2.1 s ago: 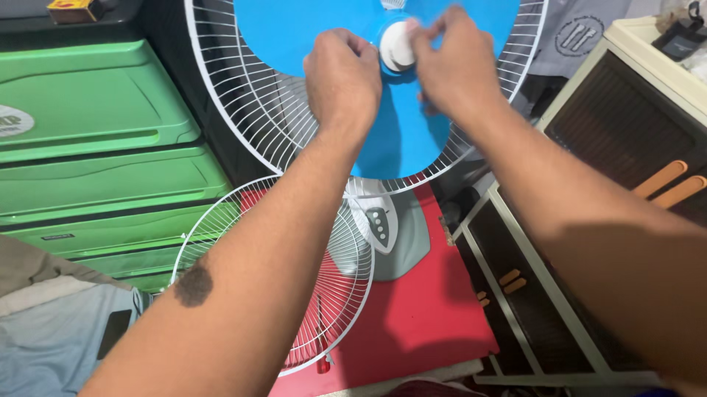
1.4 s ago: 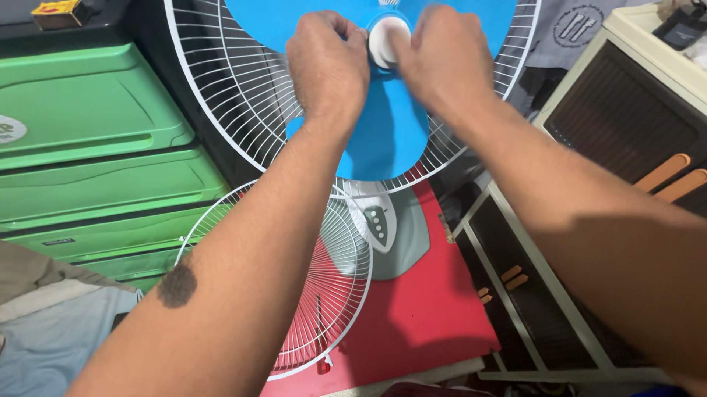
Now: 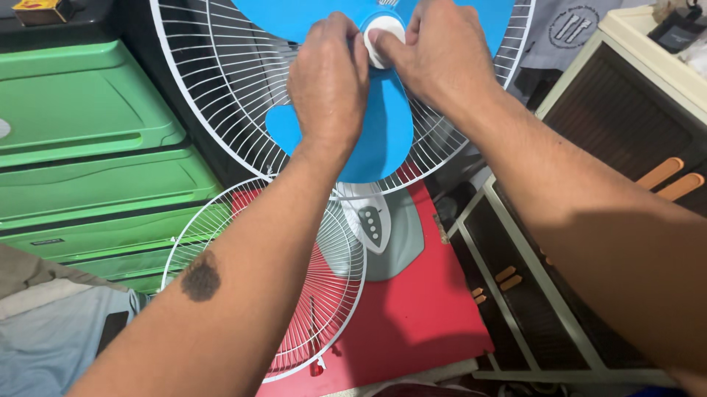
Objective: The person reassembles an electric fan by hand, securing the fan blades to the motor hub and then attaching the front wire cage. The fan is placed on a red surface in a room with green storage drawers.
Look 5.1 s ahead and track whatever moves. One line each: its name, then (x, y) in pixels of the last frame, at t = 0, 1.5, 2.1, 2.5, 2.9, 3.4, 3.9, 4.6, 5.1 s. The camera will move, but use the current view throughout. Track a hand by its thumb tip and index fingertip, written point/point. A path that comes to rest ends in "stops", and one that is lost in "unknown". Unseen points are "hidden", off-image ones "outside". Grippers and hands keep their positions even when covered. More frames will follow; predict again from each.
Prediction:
blue fan blade assembly: (379, 57) (391, 67) (391, 67) (391, 67) (381, 52) stops
white round blade cap: (383, 40) (396, 52) (396, 52) (396, 52) (385, 36) stops
small thin metal pin: hidden (392, 134) (402, 113) (387, 63) hidden hidden hidden hidden hidden
left hand: (363, 36)/(348, 36) (374, 121)/(400, 115) (365, 109)/(372, 108) (379, 74)/(372, 81) (347, 12)/(336, 13) (350, 22)/(338, 21) (365, 29)/(360, 24) (364, 38)/(364, 30) (364, 55)/(366, 20)
right hand: (375, 37)/(416, 44) (401, 145)/(394, 126) (408, 112)/(409, 102) (395, 76)/(398, 66) (385, 54)/(410, 11) (377, 57)/(398, 23) (379, 48)/(401, 20) (381, 53)/(408, 31) (383, 58)/(400, 25)

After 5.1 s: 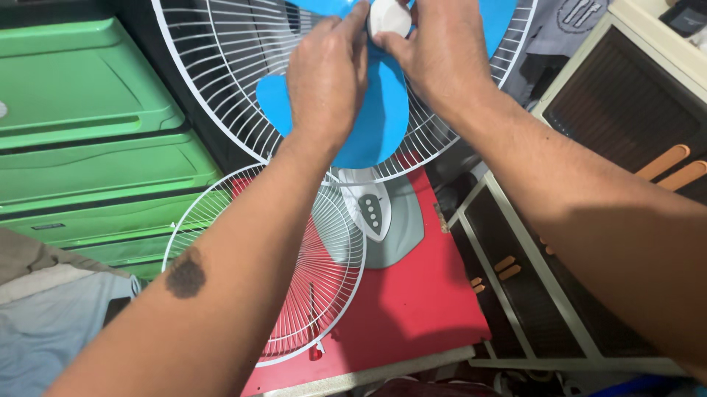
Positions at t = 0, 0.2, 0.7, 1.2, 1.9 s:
small thin metal pin: hidden hidden (378, 113) (394, 113) hidden
left hand: (361, 38)/(364, 1) (363, 37)/(362, 6) (366, 97)/(380, 90) (390, 107)/(390, 78) (384, 45)/(355, 28)
right hand: (382, 41)/(399, 7) (384, 45)/(402, 8) (387, 116)/(380, 112) (404, 118)/(399, 114) (446, 11)/(445, 9)

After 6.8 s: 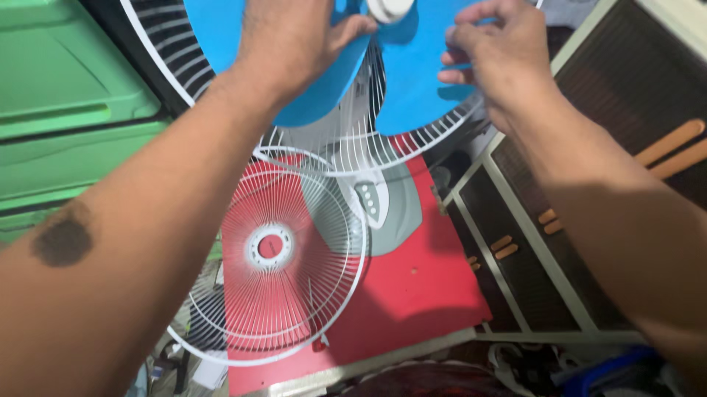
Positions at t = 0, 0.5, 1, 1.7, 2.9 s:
blue fan blade assembly: hidden (379, 38) (350, 86) (350, 86) (375, 18)
right hand: (450, 31)/(460, 19) (412, 173)/(408, 176) (466, 219)/(465, 222) (449, 265)/(450, 270) outside/(421, 4)

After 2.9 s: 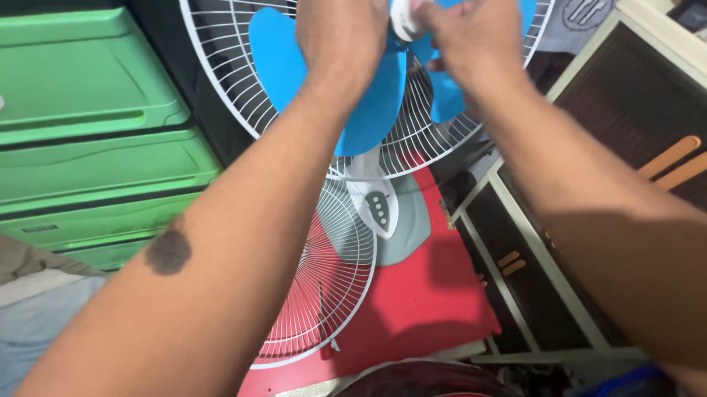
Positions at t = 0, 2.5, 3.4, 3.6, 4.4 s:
left hand: outside (395, 46)/outside (402, 46)/outside (398, 47)/outside (395, 47)/outside
right hand: (417, 13)/(440, 22) (413, 30)/(426, 9) (413, 19)/(420, 30) (403, 22)/outside unknown

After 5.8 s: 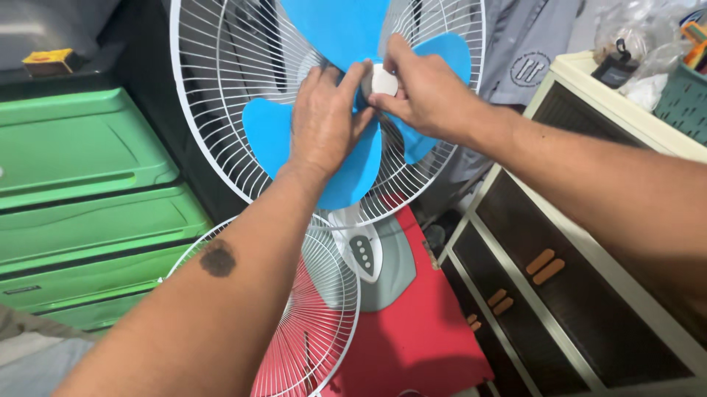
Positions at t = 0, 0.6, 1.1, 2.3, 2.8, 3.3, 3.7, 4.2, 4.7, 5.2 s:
white round blade cap: (381, 83) (374, 81) (374, 81) (371, 81) (372, 77) (371, 80) (373, 80) (376, 79) (372, 81) (366, 79)
small thin metal pin: hidden hidden (390, 100) hidden hidden hidden hidden hidden hidden (395, 82)
left hand: (368, 113)/(366, 62) (359, 110)/(344, 57) (366, 116)/(335, 73) (367, 121)/(357, 46) (364, 105)/(350, 53) (370, 111)/(343, 57) (370, 110)/(345, 66) (371, 115)/(343, 65) (368, 125)/(340, 104) (367, 114)/(376, 107)
right hand: (373, 100)/(390, 66) (412, 97)/(408, 93) (398, 100)/(394, 95) (375, 75)/(405, 96) (361, 85)/(389, 70) (363, 90)/(391, 69) (371, 100)/(385, 71) (370, 97)/(395, 69) (379, 86)/(393, 73) (399, 77)/(381, 68)

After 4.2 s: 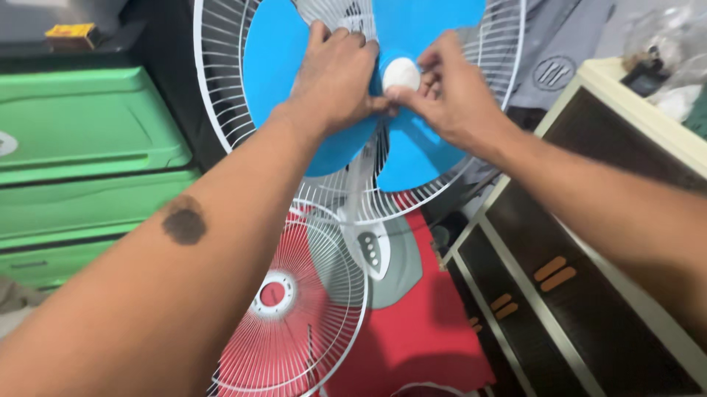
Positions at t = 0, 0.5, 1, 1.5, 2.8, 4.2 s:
left hand: (391, 114)/(367, 60) (388, 124)/(360, 101) (387, 113)/(395, 105) (363, 105)/(370, 110) (301, 303)/(313, 305) (334, 346)/(342, 327)
right hand: (393, 96)/(422, 68) (403, 85)/(418, 72) (424, 76)/(407, 66) (419, 108)/(411, 93) (416, 259)/(407, 263) (340, 313)/(342, 303)

